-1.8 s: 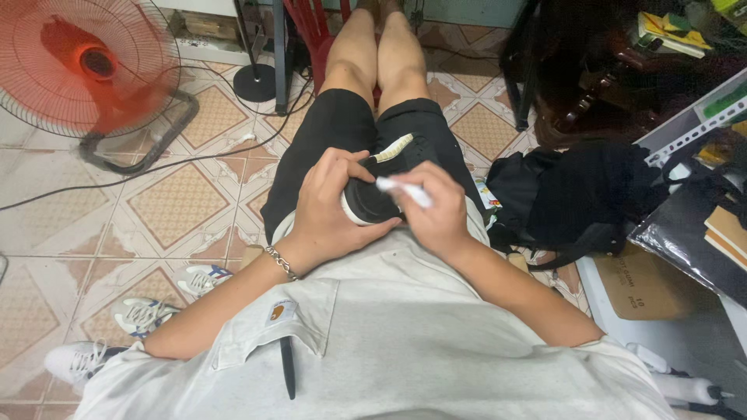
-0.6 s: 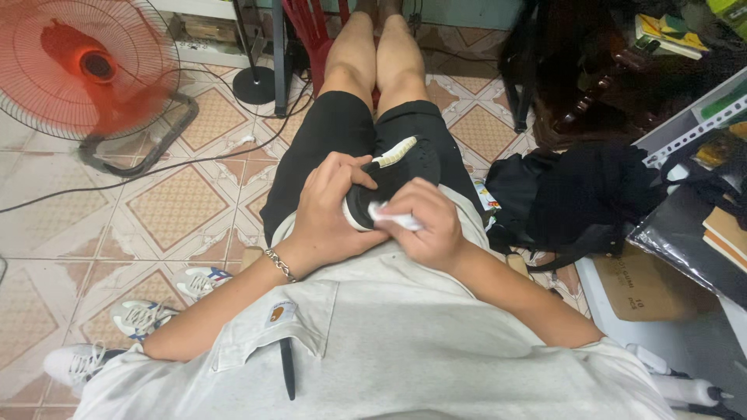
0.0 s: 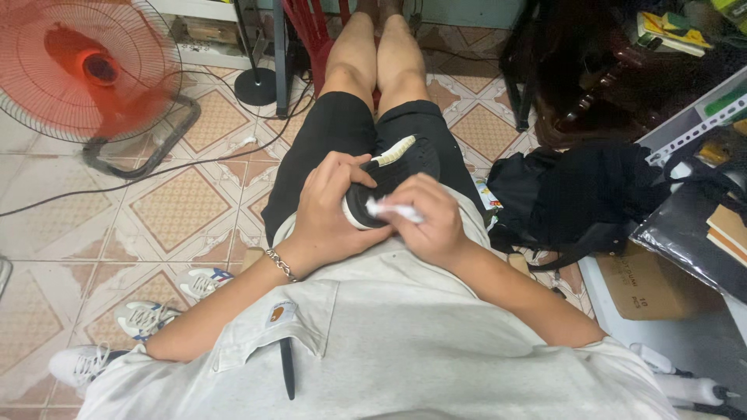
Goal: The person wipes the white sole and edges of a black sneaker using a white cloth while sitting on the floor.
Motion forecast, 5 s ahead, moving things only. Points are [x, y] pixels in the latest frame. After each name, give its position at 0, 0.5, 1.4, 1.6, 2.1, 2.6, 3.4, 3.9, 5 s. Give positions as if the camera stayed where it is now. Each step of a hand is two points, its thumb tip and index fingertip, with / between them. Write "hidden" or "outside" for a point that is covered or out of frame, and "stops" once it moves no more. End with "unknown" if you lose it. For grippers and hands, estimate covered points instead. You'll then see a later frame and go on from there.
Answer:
white cloth: [397, 211] [399, 208] [401, 216] [404, 199] [408, 190] [414, 183] [404, 204] [404, 205] [408, 197]
right hand: [377, 205]/[380, 206] [377, 202]/[380, 201] [375, 211]/[377, 211] [387, 189]/[385, 192] [391, 183]/[391, 182] [399, 174]/[397, 174] [381, 198]/[381, 198] [380, 198]/[378, 197] [385, 190]/[386, 191]

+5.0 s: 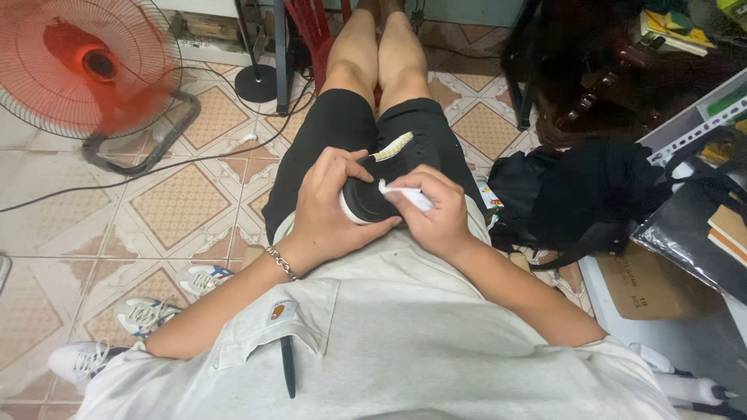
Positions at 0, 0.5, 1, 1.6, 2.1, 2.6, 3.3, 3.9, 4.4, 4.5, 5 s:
white cloth: [410, 195] [415, 184] [419, 180] [410, 194] [410, 193] [412, 192] [414, 190] [397, 195] [391, 200] [389, 207] [397, 193]
left hand: [398, 217]/[368, 183] [397, 219]/[368, 183] [399, 220]/[378, 159] [399, 222]/[373, 152] [402, 223]/[378, 156] [401, 220]/[380, 159] [402, 223]/[385, 164] [402, 221]/[386, 165] [402, 226]/[383, 163] [400, 224]/[384, 161] [404, 230]/[393, 170]
right hand: [387, 188]/[388, 188] [396, 177]/[396, 177] [403, 168]/[400, 168] [387, 186]/[386, 186] [390, 185]/[386, 181] [391, 183]/[388, 176] [402, 183]/[396, 175] [400, 179]/[396, 179] [385, 199]/[383, 193] [384, 206]/[381, 203] [392, 190]/[393, 188]

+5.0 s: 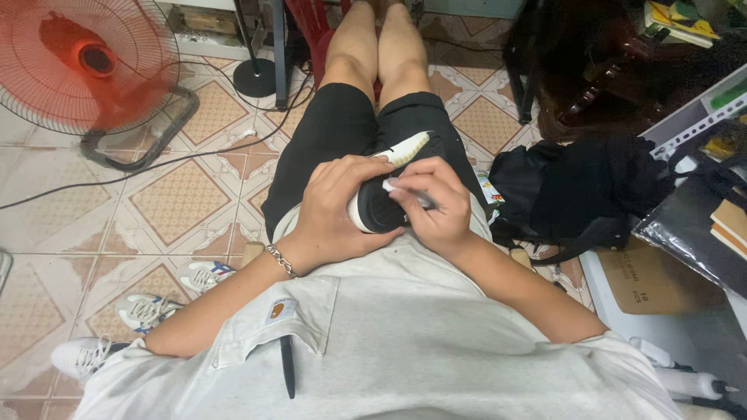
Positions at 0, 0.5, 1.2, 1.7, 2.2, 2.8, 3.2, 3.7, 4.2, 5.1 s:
white cloth: [398, 189] [390, 203] [387, 215] [390, 197] [398, 190] [399, 189] [384, 212] [389, 198] [393, 197] [399, 198]
right hand: [393, 186]/[393, 184] [389, 202]/[389, 200] [378, 218]/[381, 215] [384, 197]/[384, 196] [392, 190]/[395, 187] [398, 189]/[395, 189] [376, 217]/[380, 216] [385, 202]/[387, 198] [390, 203]/[392, 200] [383, 199]/[387, 185]

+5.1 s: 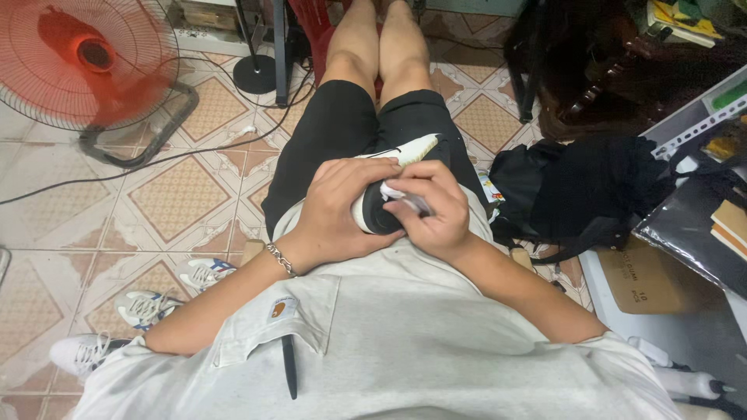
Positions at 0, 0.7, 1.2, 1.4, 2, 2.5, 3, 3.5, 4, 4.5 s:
white cloth: [402, 196] [393, 202] [386, 210] [387, 218] [386, 202] [406, 183] [386, 203] [388, 218] [417, 173] [380, 207]
right hand: [386, 197]/[390, 184] [394, 207]/[392, 208] [382, 216]/[380, 216] [385, 226]/[383, 229] [381, 210]/[381, 210] [405, 187]/[402, 185] [381, 212]/[379, 216] [387, 227]/[384, 234] [417, 169]/[418, 167] [377, 223]/[375, 223]

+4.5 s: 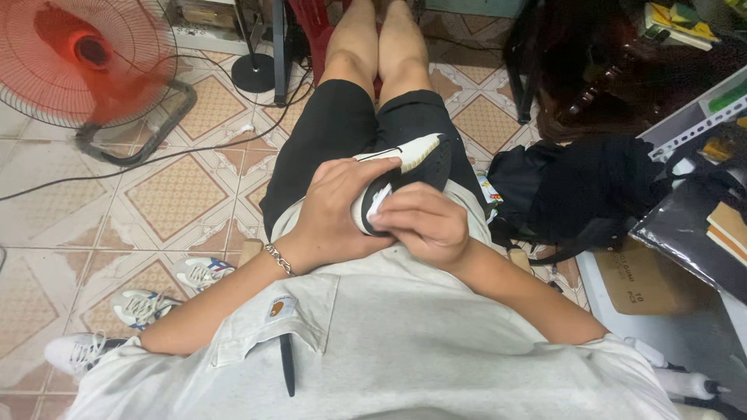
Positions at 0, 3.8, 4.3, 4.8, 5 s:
white sneaker with black sole: [400, 176] [433, 171] stops
right hand: [377, 222]/[375, 221] [488, 155]/[462, 155] [492, 157]/[468, 154] [491, 154]/[464, 148] [493, 152]/[463, 142]

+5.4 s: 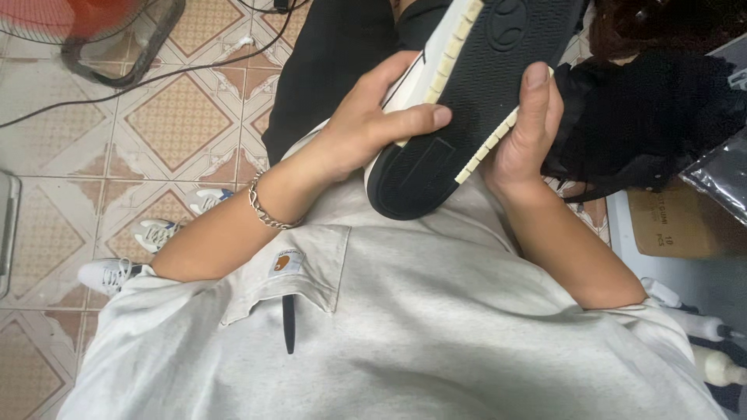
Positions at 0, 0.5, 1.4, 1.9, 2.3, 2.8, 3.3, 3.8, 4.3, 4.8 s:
white sneaker with black sole: [465, 93] [427, 67] [425, 63] [426, 47] [422, 46] stops
white cloth: hidden [507, 91] [458, 126] [450, 128] [452, 128] [454, 128] [450, 128] [455, 118] [459, 124] [481, 123]
left hand: [445, 109]/[444, 75] [411, 85]/[378, 44] [423, 100]/[371, 44] [425, 97]/[376, 47] [430, 94]/[371, 43] [433, 99]/[380, 52] [428, 96]/[378, 56] [423, 88]/[371, 54] [421, 94]/[375, 61] [407, 89]/[373, 62]
right hand: [542, 70]/[506, 55] [497, 93]/[521, 76] [453, 117]/[463, 85] [453, 123]/[445, 96] [440, 106]/[437, 106] [442, 106]/[438, 109] [440, 107]/[431, 109] [462, 97]/[447, 100] [438, 104]/[438, 107] [484, 84]/[471, 91]

